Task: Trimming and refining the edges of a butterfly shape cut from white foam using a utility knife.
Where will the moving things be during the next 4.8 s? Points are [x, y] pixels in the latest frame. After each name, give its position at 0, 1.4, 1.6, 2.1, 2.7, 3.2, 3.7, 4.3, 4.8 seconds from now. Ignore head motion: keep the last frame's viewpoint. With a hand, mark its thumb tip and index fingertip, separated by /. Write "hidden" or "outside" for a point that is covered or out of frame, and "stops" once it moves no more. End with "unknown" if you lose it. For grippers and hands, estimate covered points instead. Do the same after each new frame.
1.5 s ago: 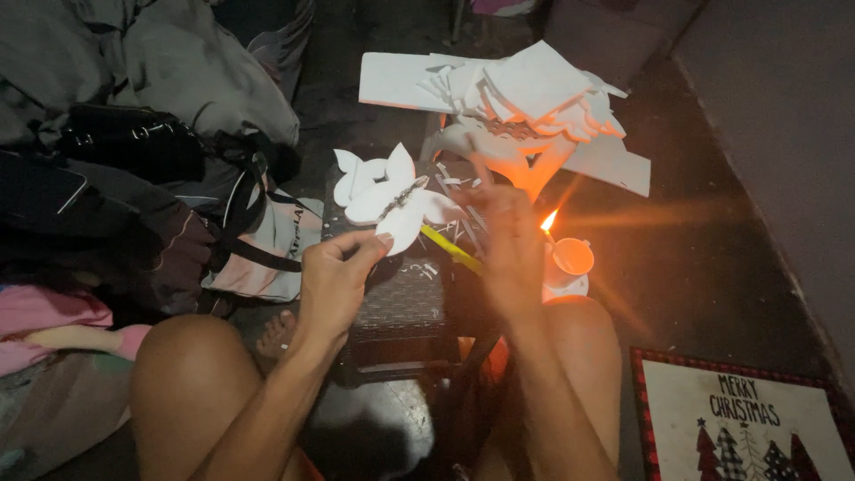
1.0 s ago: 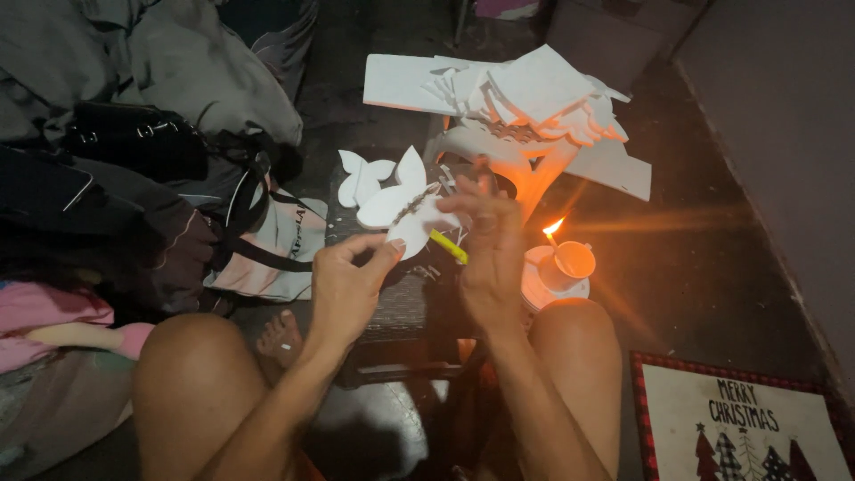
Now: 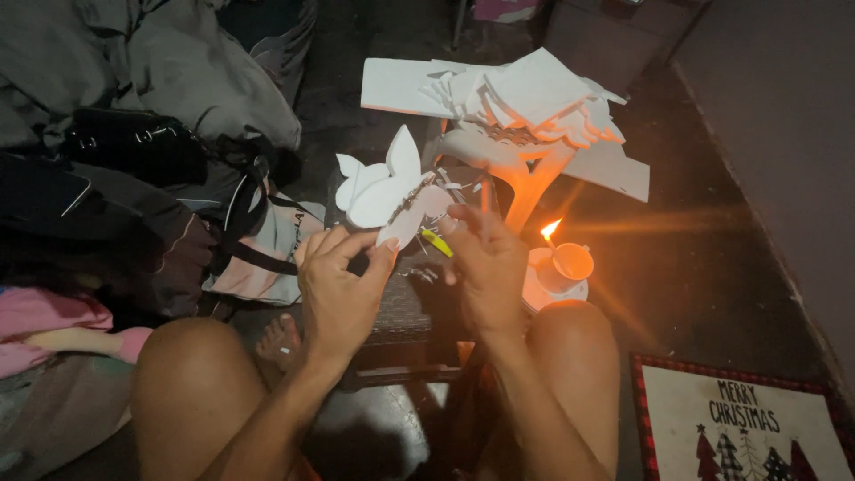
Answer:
large white foam butterfly: [405, 200] [404, 200] [414, 204] [405, 197] [382, 186] [402, 198] [412, 204] [390, 190] [373, 179]
translucent glue stick: [485, 207] [468, 216] [469, 216] [498, 209] [631, 220] [520, 282] [471, 317] [627, 263] [603, 228]
left hand: [392, 241]/[389, 243] [396, 242]/[388, 244] [400, 246]/[395, 248] [394, 246]/[393, 245] [373, 233]/[373, 228] [388, 241]/[386, 241] [401, 248]/[395, 251] [380, 237]/[381, 233] [368, 226]/[365, 222]
right hand: [446, 221]/[454, 210] [416, 227]/[422, 241] [416, 224]/[424, 245] [433, 231]/[452, 235] [569, 204]/[562, 233] [457, 251]/[428, 220] [413, 276]/[406, 237] [576, 199]/[551, 204] [525, 215]/[536, 237]

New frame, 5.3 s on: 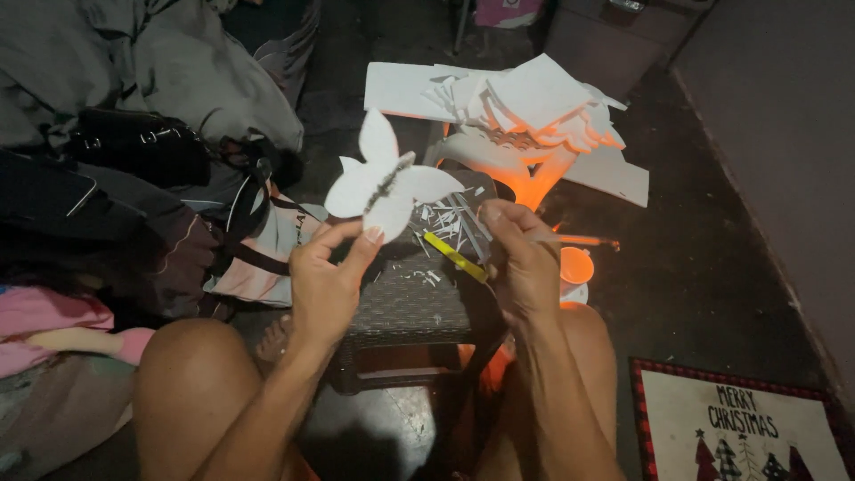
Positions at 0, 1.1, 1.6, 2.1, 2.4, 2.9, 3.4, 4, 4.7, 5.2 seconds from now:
large white foam butterfly: [387, 183] [382, 182] [387, 184] [386, 182] [382, 182] [394, 187] [395, 189] [403, 195] stops
translucent glue stick: [577, 240] [598, 197] [593, 238] [580, 237] [579, 238] [580, 193] [461, 200] stops
right hand: [488, 207]/[488, 209] [576, 208]/[592, 220] [598, 238]/[611, 240] [583, 237]/[584, 239] [593, 262]/[589, 252] [587, 193]/[584, 197] [493, 213]/[464, 232] [483, 209]/[455, 229] [478, 215]/[459, 225] [473, 222]/[465, 219]

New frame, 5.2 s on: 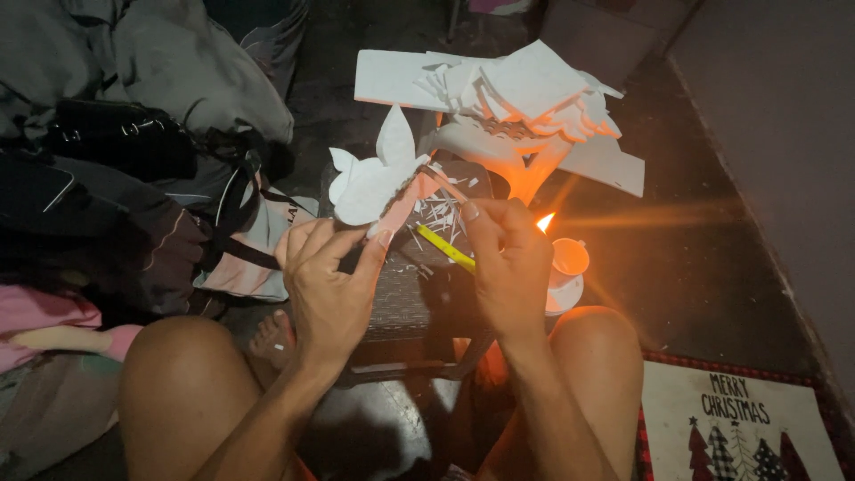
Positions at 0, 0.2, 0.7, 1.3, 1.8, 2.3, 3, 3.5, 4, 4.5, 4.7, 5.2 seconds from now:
large white foam butterfly: [399, 186] [399, 187] [403, 189] [371, 171] [360, 164] [328, 150] [330, 151] [361, 174] [342, 157] [341, 156] [351, 161] [385, 182]
translucent glue stick: [452, 191] [461, 207] [456, 214] [476, 290] [397, 267] [409, 243] hidden hidden hidden [361, 244] stops
left hand: [386, 230]/[382, 230] [387, 230]/[379, 229] [387, 230]/[376, 244] [368, 225]/[364, 220] [359, 218]/[356, 209] [330, 209]/[323, 202] [328, 211]/[324, 206] [363, 225]/[353, 218] [346, 219]/[340, 211] [352, 216]/[350, 208] [357, 223]/[354, 214] [378, 234]/[375, 228]
right hand: [469, 213]/[461, 209] [458, 218]/[458, 210] [449, 222]/[451, 211] [505, 264]/[487, 298] [416, 275]/[410, 263] [420, 256]/[414, 245] [411, 189]/[411, 184] [394, 188]/[369, 146] [367, 237]/[356, 223] [486, 195]/[484, 205] [440, 220]/[438, 219] [405, 197]/[404, 190]

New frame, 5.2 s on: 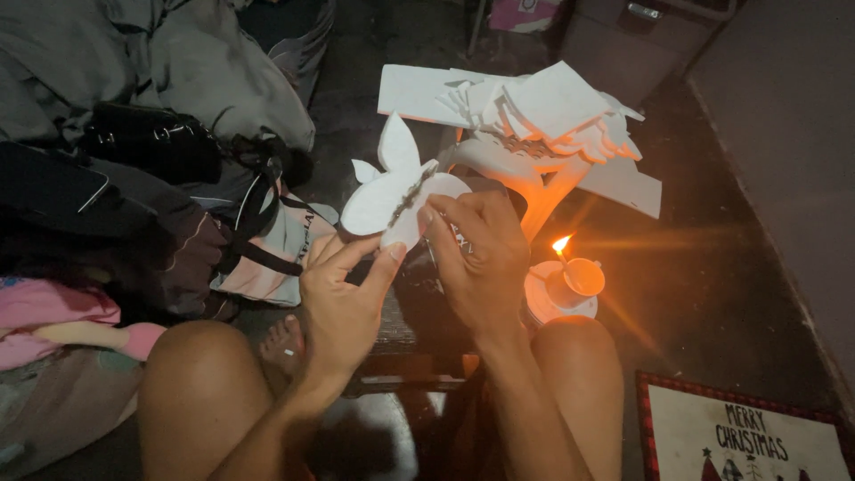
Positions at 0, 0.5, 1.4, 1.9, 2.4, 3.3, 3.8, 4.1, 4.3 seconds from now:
large white foam butterfly: [409, 196] [410, 202] [391, 192] [423, 209] [422, 223] [423, 226] [425, 227] [416, 236] [417, 236]
left hand: [400, 246]/[396, 240] [407, 243]/[403, 246] [357, 221]/[353, 216] [392, 228]/[381, 253] [391, 240]/[381, 232] [394, 238]/[384, 241] [393, 240]/[387, 236] [389, 238]/[373, 232] [390, 240]/[374, 232]
right hand: [428, 212]/[428, 205] [422, 214]/[420, 224] [474, 228]/[469, 246] [433, 237]/[466, 234] [436, 250]/[471, 234] [448, 238]/[481, 224] [451, 239]/[483, 226] [441, 248]/[477, 231] [442, 245]/[479, 229]

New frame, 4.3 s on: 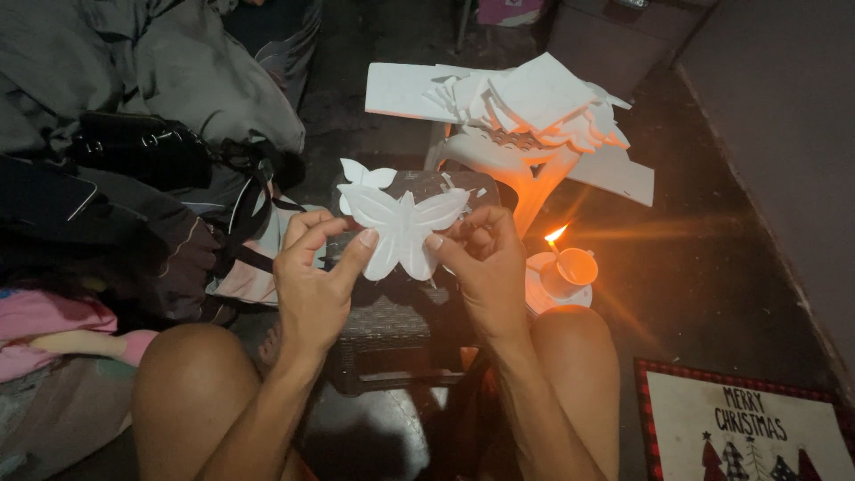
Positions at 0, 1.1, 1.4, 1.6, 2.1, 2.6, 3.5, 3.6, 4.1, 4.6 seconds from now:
large white foam butterfly: [403, 230] [323, 192] [319, 196] [323, 196] [337, 201] [341, 203] [359, 206] stops
yellow utility knife: [439, 245] [439, 245] [430, 242] [447, 205] [455, 216] [457, 215] [380, 222] [383, 222] [378, 220] [376, 218]
left hand: [376, 235]/[361, 228] [318, 204]/[316, 212] [314, 204]/[313, 214] [312, 204]/[309, 209] [326, 208]/[323, 212] [332, 215]/[330, 222] [342, 214]/[330, 221] [341, 213]/[327, 223] [344, 212]/[330, 216] [349, 213]/[334, 218]
right hand: [429, 238]/[466, 221] [465, 240]/[469, 234] [440, 252]/[451, 257] [453, 214]/[459, 221] [490, 205]/[446, 234] [479, 217]/[453, 223] [390, 251]/[386, 211] [392, 250]/[387, 211] [387, 251]/[383, 214] [385, 249]/[384, 212]

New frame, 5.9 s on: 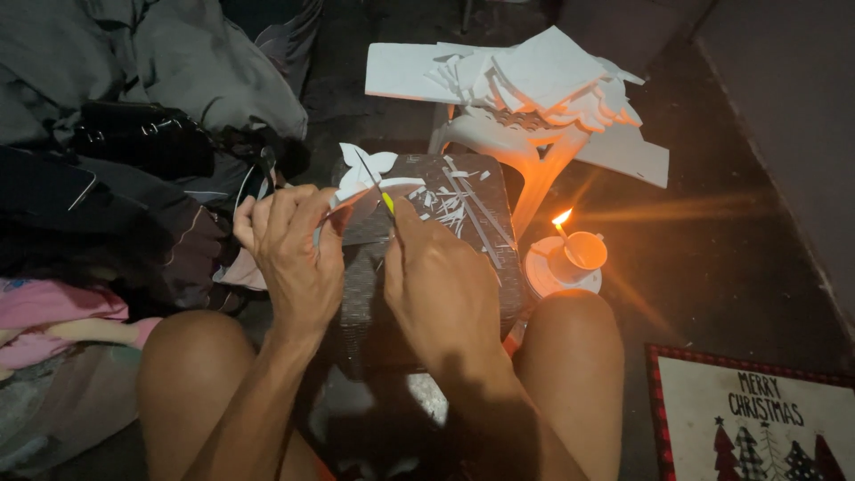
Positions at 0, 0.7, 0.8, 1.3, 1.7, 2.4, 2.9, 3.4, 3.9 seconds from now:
large white foam butterfly: [370, 198] [363, 194] [361, 193] [362, 193] [400, 233] [410, 254] [344, 189] [323, 184] [382, 215]
yellow utility knife: [389, 203] [387, 215] [388, 218] [431, 170] [477, 149] [499, 143] [533, 177] [398, 216] [464, 197]
left hand: [343, 201]/[345, 197] [342, 198]/[334, 197] [340, 196]/[334, 196] [347, 211]/[335, 207] [386, 241]/[373, 245] [393, 255]/[383, 262] [339, 203]/[328, 192] [323, 201]/[298, 174] [379, 236]/[373, 220]
right hand: [398, 238]/[399, 206] [398, 254]/[398, 221] [397, 255]/[399, 224] [436, 211]/[435, 165] [443, 171]/[470, 131] [470, 159]/[482, 134] [502, 201]/[497, 186] [358, 233]/[372, 239] [404, 227]/[443, 193]

